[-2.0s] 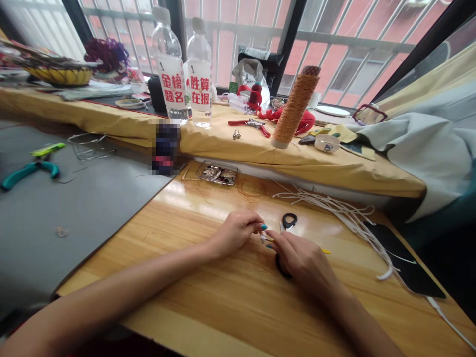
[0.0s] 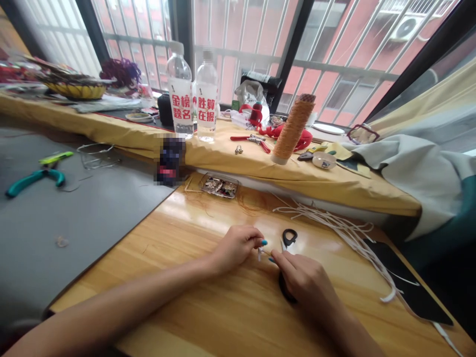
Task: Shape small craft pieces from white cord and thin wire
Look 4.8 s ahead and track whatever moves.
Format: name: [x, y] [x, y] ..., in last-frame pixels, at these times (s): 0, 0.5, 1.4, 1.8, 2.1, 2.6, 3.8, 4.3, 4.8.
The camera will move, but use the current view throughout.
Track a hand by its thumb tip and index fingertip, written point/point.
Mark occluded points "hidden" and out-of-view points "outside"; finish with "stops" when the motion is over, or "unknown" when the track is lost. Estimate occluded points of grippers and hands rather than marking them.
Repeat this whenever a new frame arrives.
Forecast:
small knotted white cord piece: [260, 253] [271, 247] [271, 249] [270, 247] [271, 249] [266, 248] [267, 245] [264, 235] [261, 236]
yellow tweezers: [272, 256] [280, 254] [294, 254] [291, 258] [290, 257] [278, 259] [279, 257] [281, 257] [280, 261]
left hand: [264, 241]/[265, 246] [270, 240]/[272, 245] [271, 244]/[266, 234] [272, 242]/[271, 244] [270, 243]/[270, 248] [268, 243]/[266, 248] [266, 237]/[263, 240] [262, 222]/[262, 233] [270, 241]/[269, 246]
right hand: [282, 261]/[271, 257] [285, 255]/[275, 251] [279, 249]/[273, 240] [276, 251]/[266, 249] [277, 251]/[270, 253] [277, 256]/[274, 259] [276, 256]/[273, 249] [281, 253]/[275, 252] [275, 258]/[269, 254]

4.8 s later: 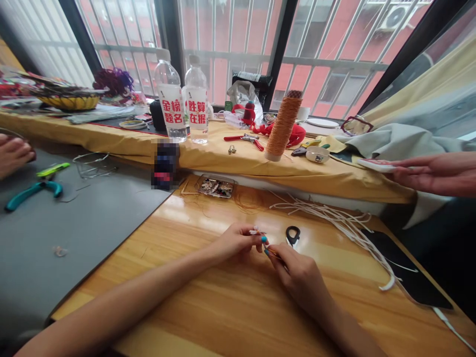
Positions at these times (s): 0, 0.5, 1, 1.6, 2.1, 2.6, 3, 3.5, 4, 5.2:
small knotted white cord piece: [257, 233] [254, 231] [253, 229] [253, 227] [253, 227] [254, 227] [256, 223] [253, 222] [250, 221] [257, 223]
yellow tweezers: [277, 257] [293, 256] [292, 255] [292, 258] [292, 257] [290, 257] [293, 256] stops
left hand: [266, 238]/[266, 243] [258, 224]/[258, 231] [255, 222]/[256, 227] [253, 217]/[253, 224] [253, 218]/[252, 225] [256, 220]/[255, 227] [263, 233]/[258, 236] [260, 228]/[254, 233] [258, 226]/[254, 233] [265, 237]/[260, 239]
right hand: [272, 254]/[266, 251] [276, 252]/[267, 246] [274, 251]/[264, 237] [273, 251]/[263, 238] [273, 251]/[263, 239] [273, 253]/[261, 237] [277, 251]/[267, 238] [277, 252]/[269, 244] [281, 249]/[273, 243] [280, 253]/[270, 245]

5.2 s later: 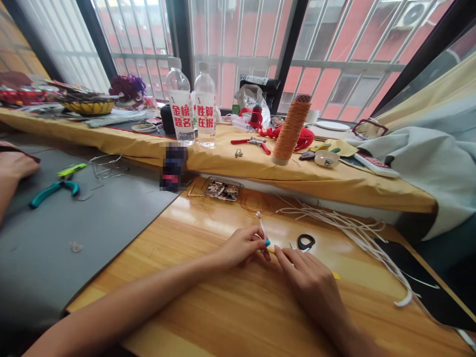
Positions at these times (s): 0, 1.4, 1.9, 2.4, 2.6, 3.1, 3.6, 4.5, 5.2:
small knotted white cord piece: [263, 228] [260, 228] [263, 228] [263, 228] [265, 232] [272, 233] [271, 228] [275, 233] [273, 234]
yellow tweezers: [299, 262] [297, 265] [303, 259] [304, 261] [305, 261] [304, 259] [286, 260] [289, 265] [284, 262]
left hand: [271, 243]/[266, 244] [269, 239]/[261, 242] [270, 240]/[264, 243] [268, 242]/[263, 249] [268, 243]/[263, 250] [272, 243]/[270, 245] [269, 242]/[269, 244] [274, 253]/[269, 249] [275, 258]/[269, 251]
right hand: [285, 260]/[275, 251] [284, 262]/[273, 252] [289, 256]/[279, 247] [289, 257]/[278, 247] [286, 258]/[277, 250] [290, 258]/[278, 251] [282, 256]/[273, 259] [280, 255]/[284, 273] [281, 251]/[280, 267]

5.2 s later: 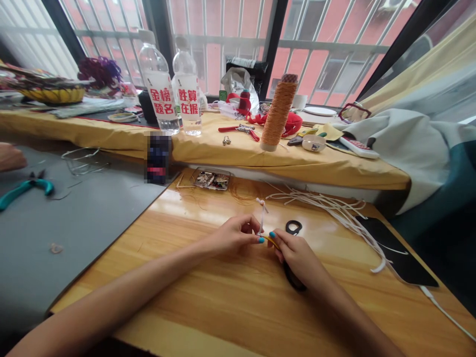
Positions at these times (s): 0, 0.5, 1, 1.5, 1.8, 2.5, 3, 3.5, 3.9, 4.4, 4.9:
small knotted white cord piece: [263, 218] [259, 221] [256, 219] [258, 220] [255, 220] [256, 222] [258, 220] [248, 230] [252, 230] [250, 234] [252, 266]
yellow tweezers: [274, 243] [276, 244] [293, 245] [296, 243] [292, 246] [293, 245] [295, 246] [295, 240] [295, 242] [288, 244] [281, 247]
left hand: [265, 240]/[260, 235] [261, 236]/[255, 236] [262, 237]/[256, 236] [262, 235]/[256, 235] [263, 235]/[257, 235] [262, 234]/[255, 236] [265, 237]/[257, 236] [251, 210]/[248, 216] [253, 218]/[253, 225] [253, 218]/[256, 221] [251, 216]/[255, 217]
right hand: [271, 233]/[271, 248] [266, 240]/[266, 241] [273, 239]/[266, 237] [271, 242]/[265, 238] [273, 241]/[264, 240] [271, 240]/[266, 235] [276, 239]/[267, 237] [281, 238]/[270, 235] [278, 241]/[267, 236] [267, 246]/[259, 247] [269, 247]/[259, 240]

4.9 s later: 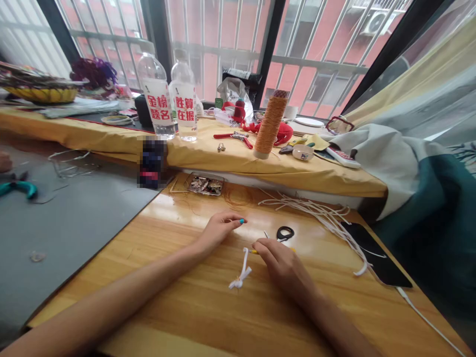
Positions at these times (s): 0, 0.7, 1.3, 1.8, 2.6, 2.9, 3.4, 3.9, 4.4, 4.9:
small knotted white cord piece: [243, 271] [253, 222] [248, 224] [232, 248] [242, 231] stops
yellow tweezers: [271, 252] [278, 230] [281, 241] [264, 248] [281, 243] [271, 245] [263, 244] [262, 245] [261, 242] [258, 237]
left hand: [243, 221]/[247, 222] [243, 216]/[243, 237] [247, 219]/[247, 224] [249, 225]/[249, 224] [244, 219]/[246, 221] [243, 217]/[246, 221] [245, 221]/[249, 223] [245, 221]/[249, 226] stops
right hand: [260, 251]/[250, 245] [282, 234]/[271, 220] [275, 244]/[258, 234] [266, 248]/[250, 239] [268, 248]/[258, 240] [268, 249]/[256, 240] [259, 248]/[252, 235] [259, 246]/[258, 243] [260, 242]/[254, 235] [254, 240]/[253, 233]

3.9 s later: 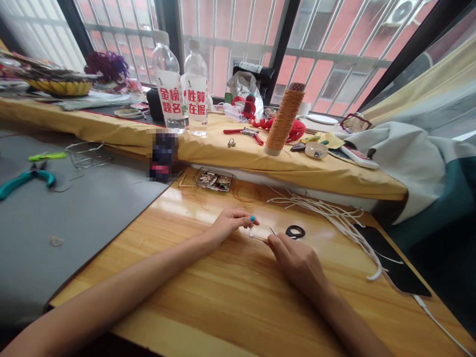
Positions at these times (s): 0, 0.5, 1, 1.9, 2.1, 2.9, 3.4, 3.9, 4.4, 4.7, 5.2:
small knotted white cord piece: [251, 232] [250, 232] [250, 231] [250, 229] [250, 229] [252, 231] [251, 227] [253, 234] [263, 226] [262, 230] [264, 233]
yellow tweezers: [271, 243] [271, 240] [268, 235] [266, 234] [266, 234] [283, 244] [266, 235] [271, 235] [276, 233] [272, 233] [289, 236]
left hand: [256, 219]/[259, 223] [256, 219]/[260, 224] [256, 219]/[258, 225] [255, 217]/[257, 224] [255, 217]/[257, 224] [256, 220]/[258, 227] [255, 219]/[257, 226] [256, 224]/[258, 230] [259, 223]/[263, 228] [262, 225]/[260, 233] [258, 229]/[258, 234]
right hand: [269, 244]/[268, 241] [270, 240]/[263, 233] [264, 237]/[263, 231] [266, 237]/[262, 228] [270, 236]/[263, 229] [268, 239]/[260, 233] [267, 236]/[259, 230] [267, 237]/[259, 243] [276, 235]/[266, 232] [272, 237]/[263, 233] [278, 235]/[274, 234]

